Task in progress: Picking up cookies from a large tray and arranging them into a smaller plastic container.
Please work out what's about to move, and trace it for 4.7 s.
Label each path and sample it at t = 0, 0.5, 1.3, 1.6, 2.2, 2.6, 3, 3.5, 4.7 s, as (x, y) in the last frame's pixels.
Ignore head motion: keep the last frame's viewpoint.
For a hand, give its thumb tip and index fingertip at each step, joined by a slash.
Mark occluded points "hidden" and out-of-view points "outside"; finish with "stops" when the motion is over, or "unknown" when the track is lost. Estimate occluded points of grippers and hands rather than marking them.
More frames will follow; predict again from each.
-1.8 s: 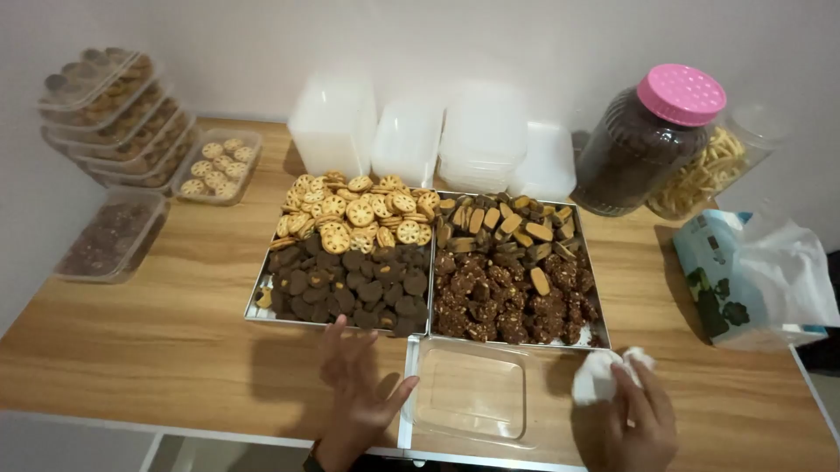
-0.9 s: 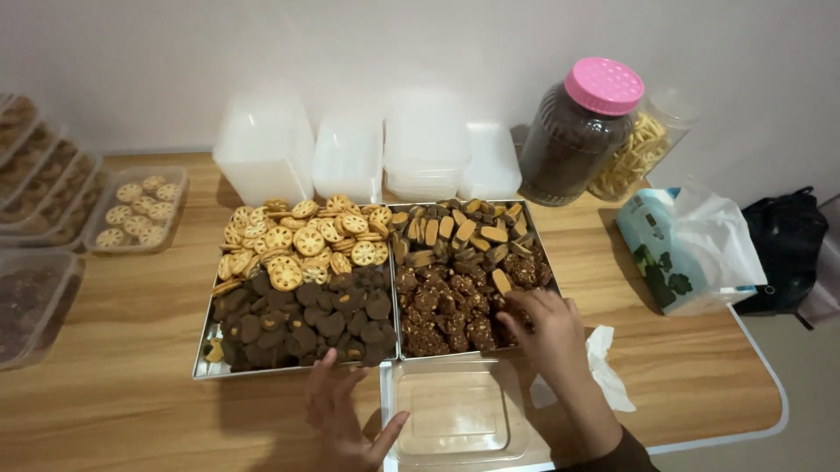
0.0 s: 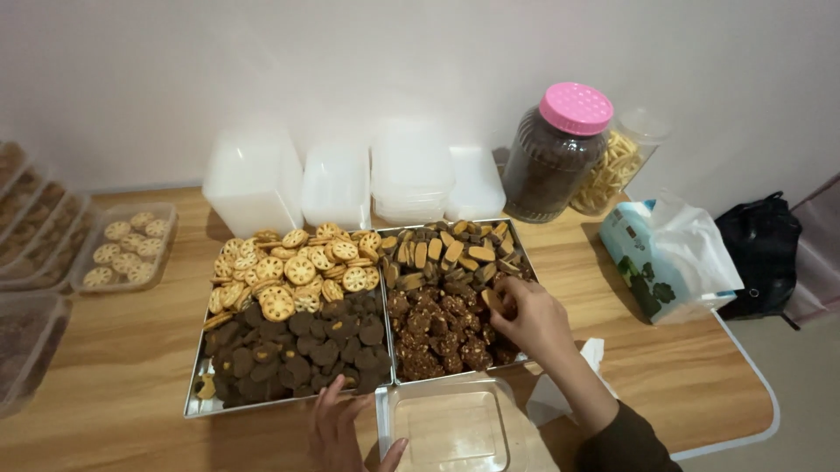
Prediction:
crumpled white tissue: (567, 385) (567, 385) (572, 393) (561, 388) (578, 388) (591, 380) stops
oblong chocolate-dipped biscuit: (493, 302) (501, 240) hidden hidden hidden hidden hidden hidden hidden
left hand: (406, 436)/(371, 398) (405, 436)/(372, 400) (396, 426)/(386, 405) (395, 428)/(385, 406) (379, 434)/(374, 427) (359, 426)/(345, 409) (382, 424)/(358, 393) (389, 427)/(370, 389) (358, 389)/(323, 355)
right hand: (494, 314)/(496, 292) (489, 249)/(489, 241) (592, 381)/(592, 381) (578, 372)/(585, 371) (581, 371)/(591, 360) (517, 393)/(517, 369) (516, 397)/(513, 374) (510, 404)/(508, 380) (510, 402)/(512, 377)

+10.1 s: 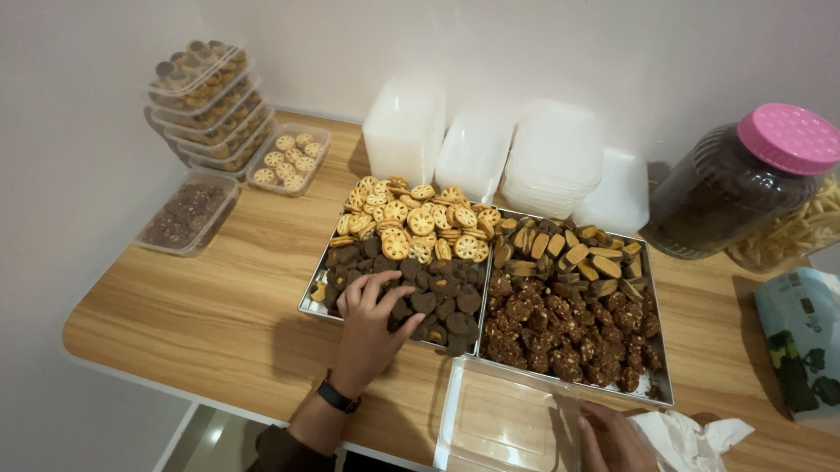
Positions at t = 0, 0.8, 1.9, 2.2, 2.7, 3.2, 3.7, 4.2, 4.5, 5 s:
dark chocolate cookie with orange center: hidden hidden hidden hidden hidden (470, 369) (468, 394) (456, 381) stops
left hand: (422, 316)/(413, 293) (424, 316)/(418, 297) (426, 324)/(425, 306) (425, 324)/(424, 309) (426, 325)/(423, 309) (468, 386)/(474, 381) (470, 424)/(483, 406) (464, 404)/(466, 391) (463, 396)/(463, 387) (473, 404)/(478, 377)
right hand: (580, 421)/(581, 407) (581, 418)/(581, 409) (576, 421)/(574, 411) (574, 420)/(572, 412) (570, 420)/(568, 410) (577, 423)/(573, 413) (574, 425)/(569, 413) (571, 424)/(568, 415) (569, 424)/(567, 414) (630, 431)/(642, 411)

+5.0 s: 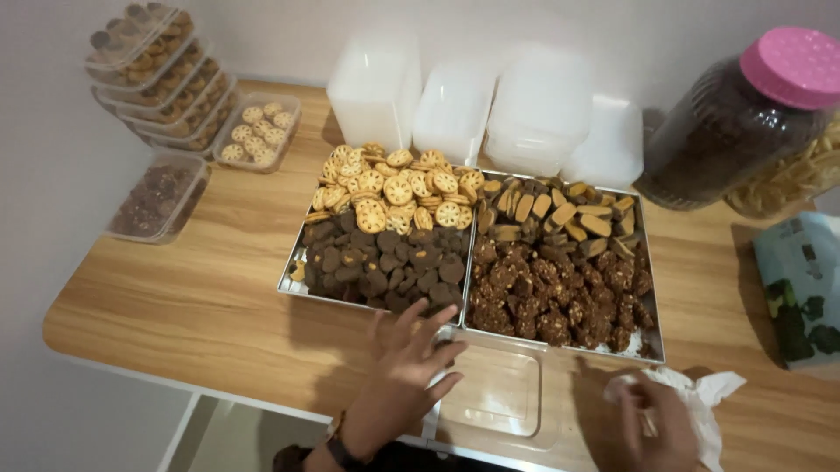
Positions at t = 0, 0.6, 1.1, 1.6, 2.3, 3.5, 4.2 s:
crumpled white tissue: (685, 400) (548, 438) (597, 409) (672, 353) stops
dark chocolate cookie with orange center: (424, 257) (424, 257) (424, 257) (424, 257) (424, 257) (424, 257) (429, 288)
left hand: (459, 373)/(462, 346) outside/(563, 454) (475, 402)/(496, 380) (239, 177)/(211, 153) (222, 196)/(195, 168) (240, 192)/(223, 168) (245, 188)/(229, 168)
right hand: (620, 389)/(633, 368) (589, 455)/(571, 433) (630, 426)/(623, 405) (739, 417)/(748, 394) (585, 336)/(579, 297) (420, 267)/(432, 239) (422, 302)/(445, 285)

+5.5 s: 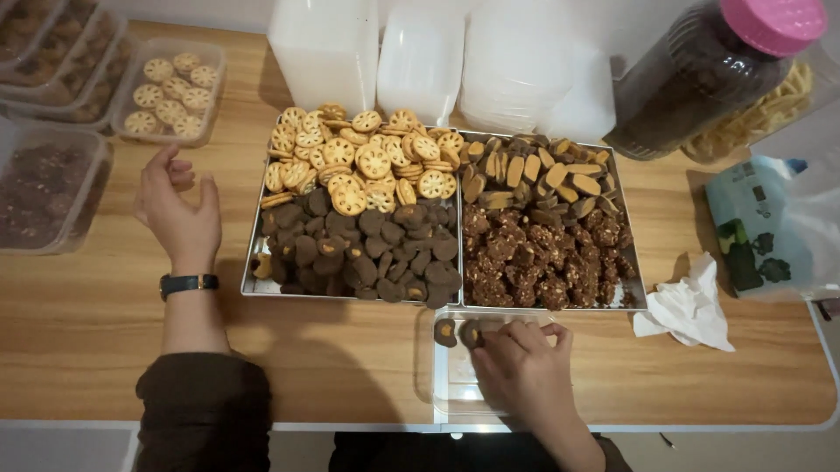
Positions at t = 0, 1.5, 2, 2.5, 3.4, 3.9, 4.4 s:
dark chocolate cookie with orange center: (471, 334) (458, 329) (458, 333) (465, 335) (481, 338) (491, 340) (508, 330)
left hand: (204, 177)/(177, 149) (215, 178)/(193, 149) (214, 178)/(192, 149) (215, 178)/(195, 151) (398, 444)/(446, 415) (401, 456)/(453, 442) outside/(530, 469)
right hand: (483, 345)/(479, 345) (470, 362)/(448, 334) (477, 355)/(470, 339) (478, 351)/(479, 349) (462, 361)/(464, 338) (482, 354)/(487, 329) (499, 346)/(507, 315)

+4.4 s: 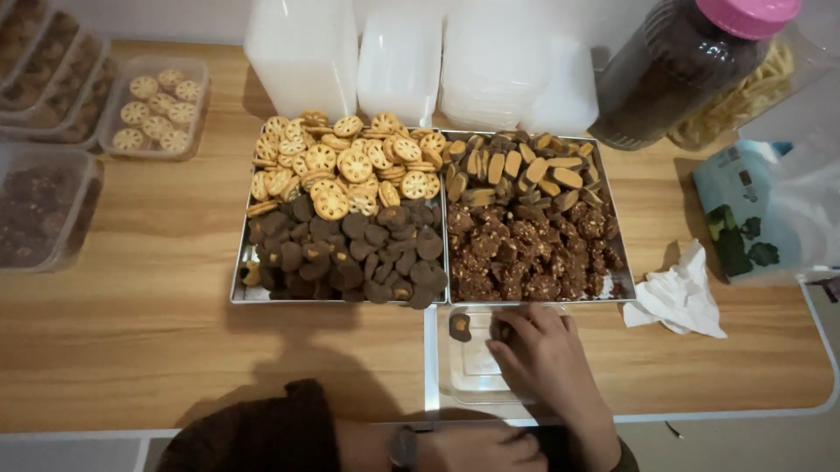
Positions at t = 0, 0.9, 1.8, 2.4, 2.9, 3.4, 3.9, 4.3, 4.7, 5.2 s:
dark chocolate cookie with orange center: (459, 326) (459, 326) (442, 322) (440, 323) (447, 325) stops
dark chocolate cookie with orange center: (500, 330) hidden hidden hidden hidden (482, 321) (467, 326) stops
left hand: outside/(529, 468) (508, 445)/(534, 444) (511, 445)/(531, 436) (511, 441)/(531, 435) (512, 447)/(536, 431) (510, 442)/(539, 434) (510, 447)/(536, 440) (509, 445)/(538, 436) (539, 435)/(521, 438) (516, 439)/(543, 429)
right hand: (492, 347)/(499, 316) (460, 353)/(458, 322) (451, 354)/(448, 333) (443, 354)/(441, 332) (487, 351)/(485, 321) (493, 351)/(485, 324) (470, 359)/(467, 334) (471, 353)/(466, 332) (465, 372)/(456, 352) (473, 378)/(472, 363)

